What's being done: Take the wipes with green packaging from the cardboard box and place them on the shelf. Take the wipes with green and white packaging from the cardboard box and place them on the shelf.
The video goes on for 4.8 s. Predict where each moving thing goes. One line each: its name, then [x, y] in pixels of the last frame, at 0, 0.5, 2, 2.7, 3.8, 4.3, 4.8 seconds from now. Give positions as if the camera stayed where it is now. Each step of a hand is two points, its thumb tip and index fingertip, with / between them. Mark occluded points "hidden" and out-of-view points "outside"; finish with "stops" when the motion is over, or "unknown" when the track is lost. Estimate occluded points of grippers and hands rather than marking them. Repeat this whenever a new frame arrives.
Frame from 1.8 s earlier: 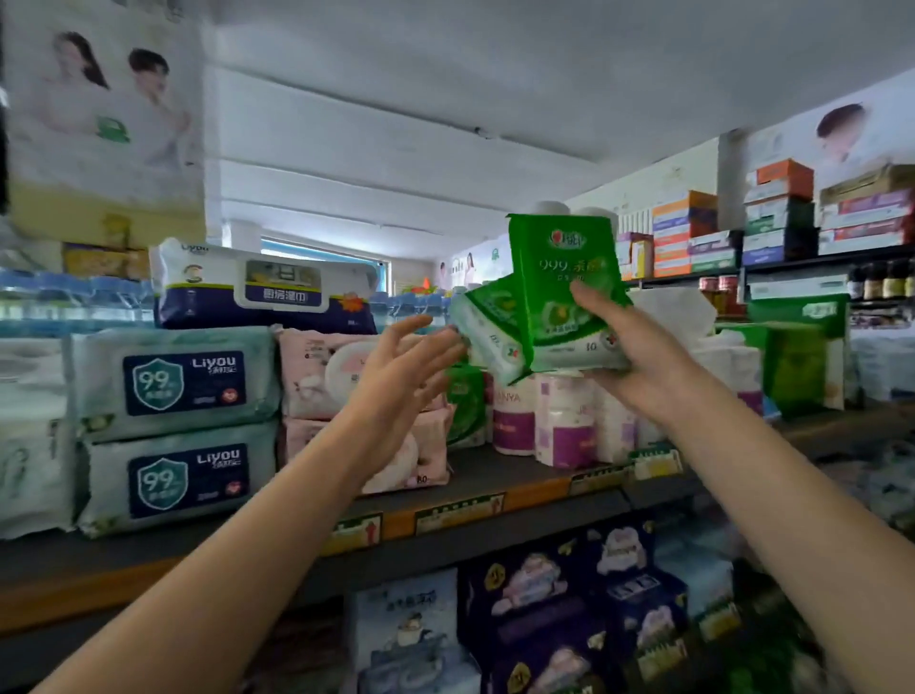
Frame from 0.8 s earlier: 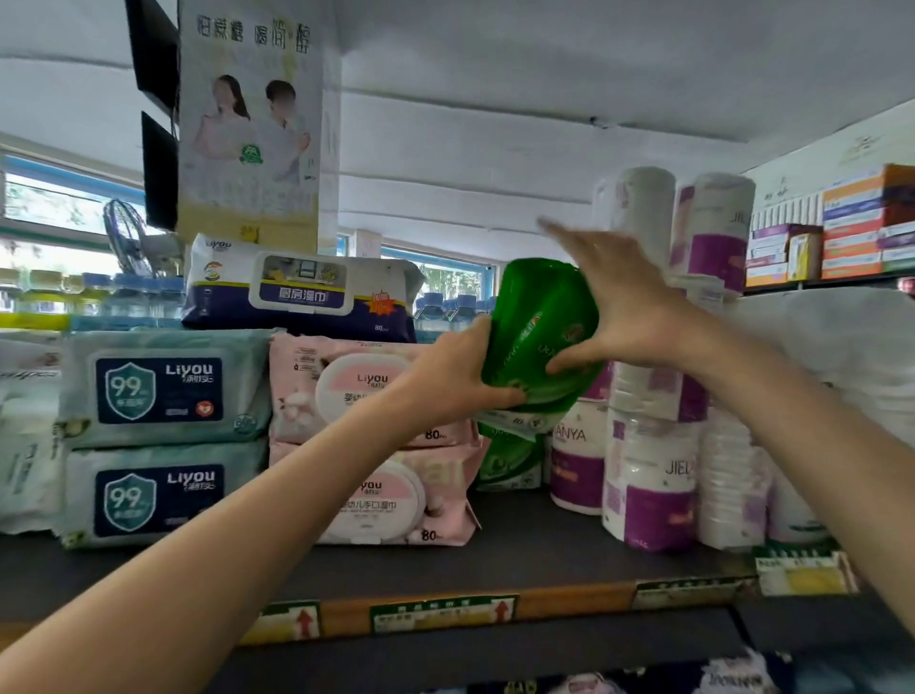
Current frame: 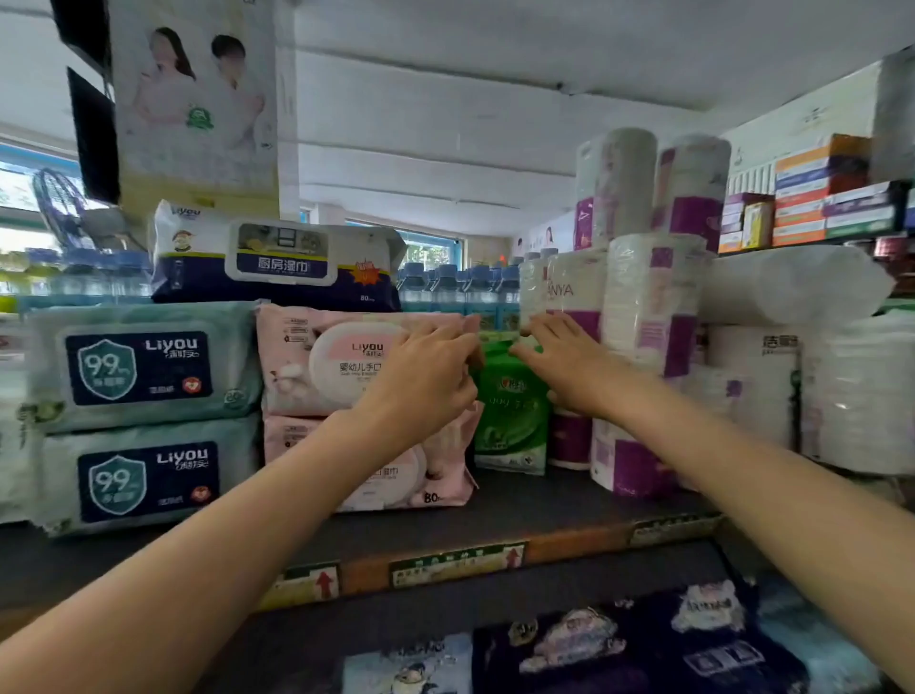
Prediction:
small green wipes pack: hidden hidden hidden hidden hidden [536, 440] [491, 425]
small white wipes pack: hidden hidden hidden hidden hidden [653, 450] [536, 399]
left hand: [475, 372]/[483, 358] outside unknown
right hand: [548, 378]/[507, 335] outside unknown

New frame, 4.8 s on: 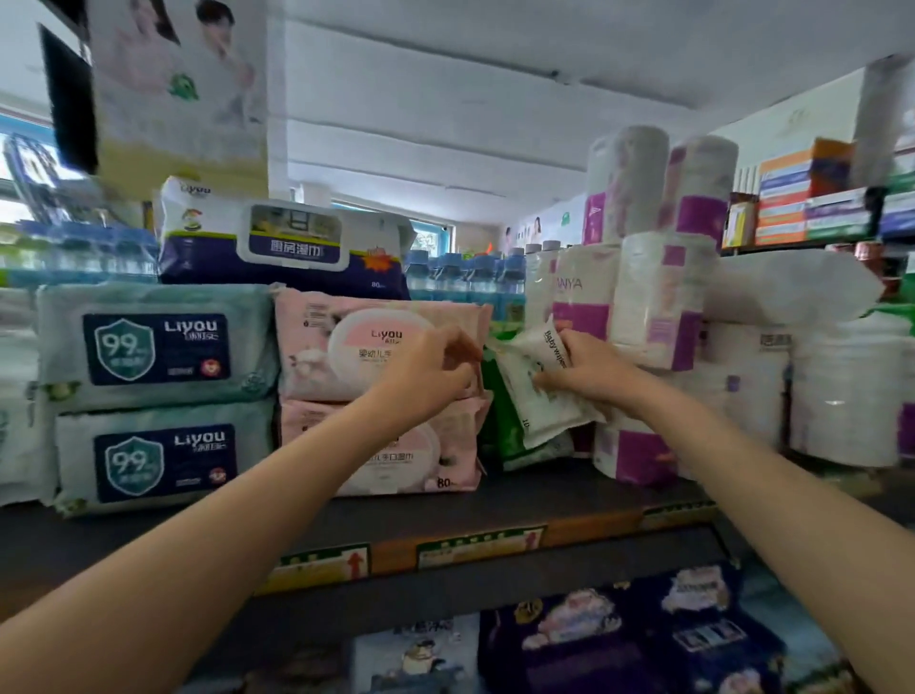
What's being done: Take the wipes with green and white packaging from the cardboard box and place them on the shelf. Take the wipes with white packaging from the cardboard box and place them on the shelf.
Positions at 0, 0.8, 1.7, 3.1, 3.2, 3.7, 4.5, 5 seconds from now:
small white wipes pack: [543, 386] [38, 383] outside hidden hidden hidden hidden hidden
left hand: [470, 368]/[486, 357] [59, 419]/[79, 396] outside unknown
right hand: [529, 382]/[541, 357] [7, 342]/[91, 316] outside unknown

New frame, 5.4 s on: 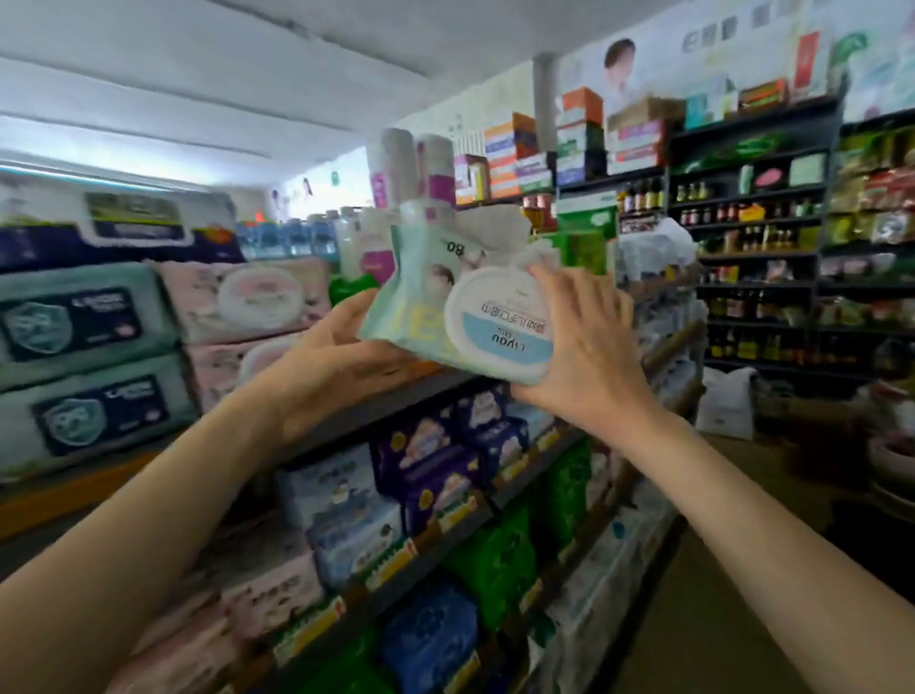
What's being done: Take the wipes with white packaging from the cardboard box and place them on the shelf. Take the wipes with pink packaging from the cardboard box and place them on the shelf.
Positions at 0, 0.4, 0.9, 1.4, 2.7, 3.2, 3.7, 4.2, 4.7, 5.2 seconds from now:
large mint and white wipes pack: [465, 303] [251, 230] [159, 120] [122, 125] [64, 397] [160, 370] stops
left hand: [421, 355]/[411, 297] [249, 288]/[128, 132] [109, 183]/[11, 70] outside [8, 437]/outside outside/[2, 359] [531, 471]/[535, 464] outside outside outside
right hand: [498, 379]/[529, 272] [307, 272]/[303, 167] [136, 155]/[254, 127] [99, 157]/[173, 26] [178, 417]/[136, 347] [133, 386]/[123, 340] [576, 469]/[570, 461] outside outside outside

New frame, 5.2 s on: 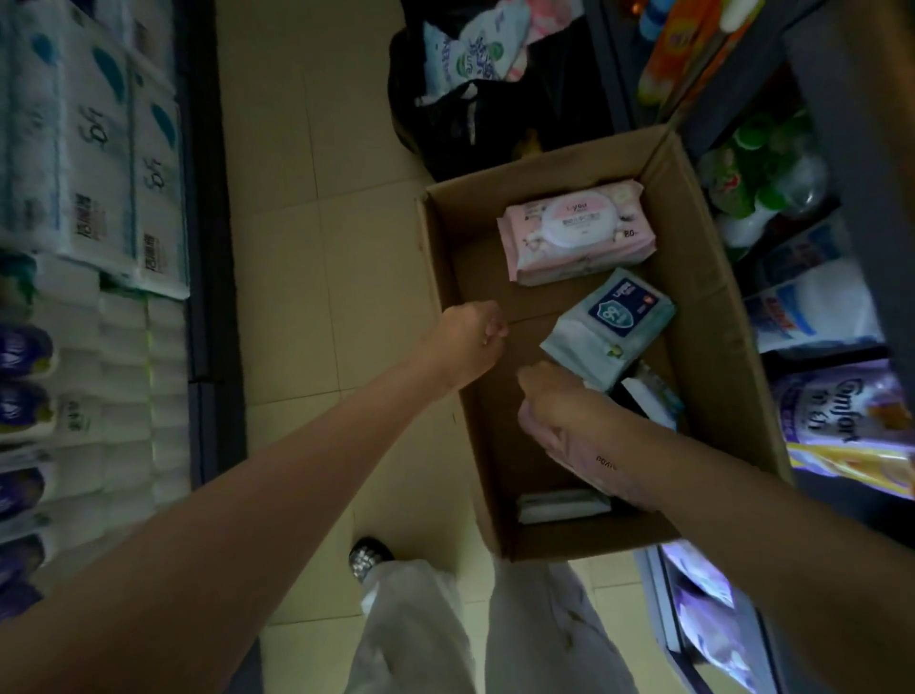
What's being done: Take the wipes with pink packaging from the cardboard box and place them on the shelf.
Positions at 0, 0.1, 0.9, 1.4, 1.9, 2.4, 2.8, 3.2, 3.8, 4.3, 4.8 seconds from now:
left hand: [496, 332]/[499, 325] [496, 372]/[492, 345] unknown
right hand: [539, 410]/[528, 393] [553, 394]/[542, 383] unknown

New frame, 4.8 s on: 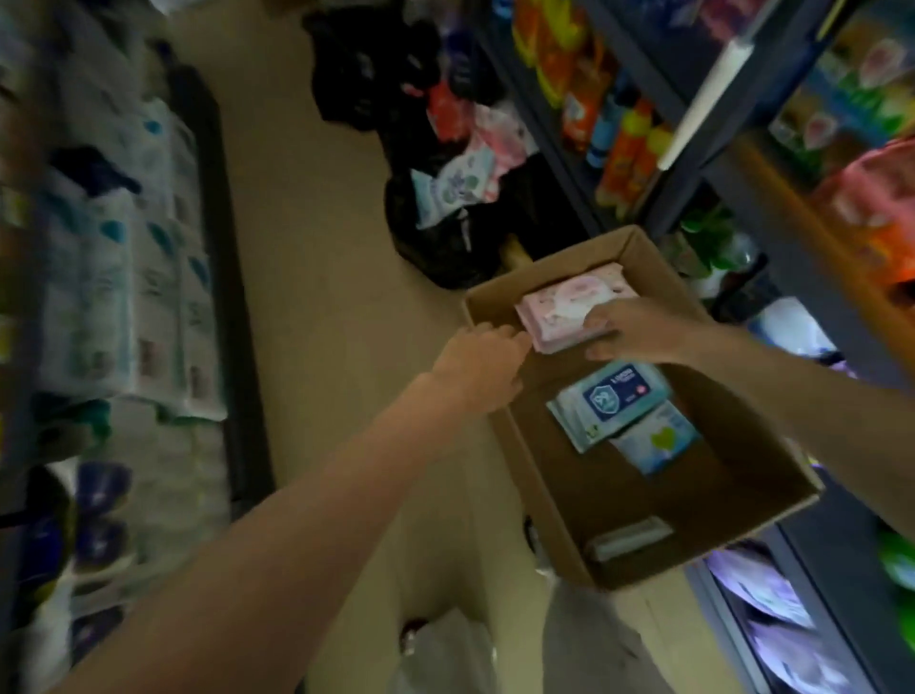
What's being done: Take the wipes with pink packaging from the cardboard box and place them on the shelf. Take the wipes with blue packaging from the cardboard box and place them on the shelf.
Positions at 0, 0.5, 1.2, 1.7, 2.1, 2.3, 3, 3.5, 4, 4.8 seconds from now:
pink wipes pack with round lid: [575, 306] [582, 303] [474, 238] hidden hidden hidden hidden hidden hidden hidden
blue Liyou 99 wipes pack: [609, 401] [609, 401] [609, 401] [609, 401] [609, 401] [609, 401] [609, 401] [609, 401] [613, 396] [565, 255]
left hand: [517, 368]/[524, 337] [542, 353]/[546, 324] [474, 301]/[423, 223] unknown
right hand: [585, 354]/[586, 326] [580, 340]/[562, 280] [490, 285]/[459, 217] unknown

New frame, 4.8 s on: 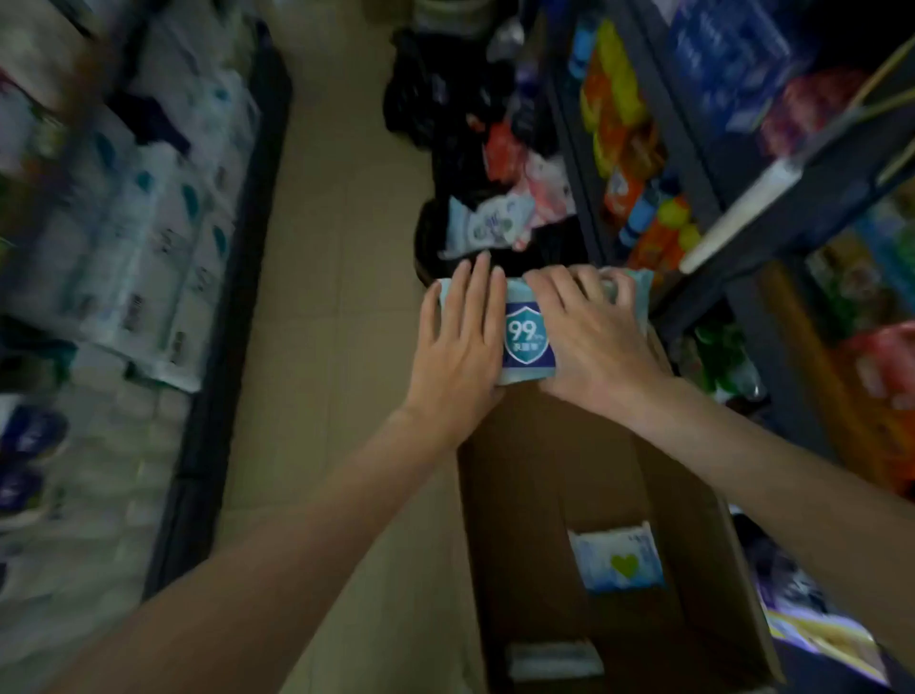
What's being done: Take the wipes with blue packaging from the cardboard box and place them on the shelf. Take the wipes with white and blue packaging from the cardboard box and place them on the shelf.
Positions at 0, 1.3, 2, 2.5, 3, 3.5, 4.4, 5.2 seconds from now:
small white wipes pack: [555, 660] [555, 660] [555, 660] [555, 660] [555, 660] [551, 646] [334, 392] hidden
small blue and white wipes pack with green heart: [616, 558] [616, 558] [616, 558] [616, 558] [616, 558] [607, 590] [407, 330] hidden

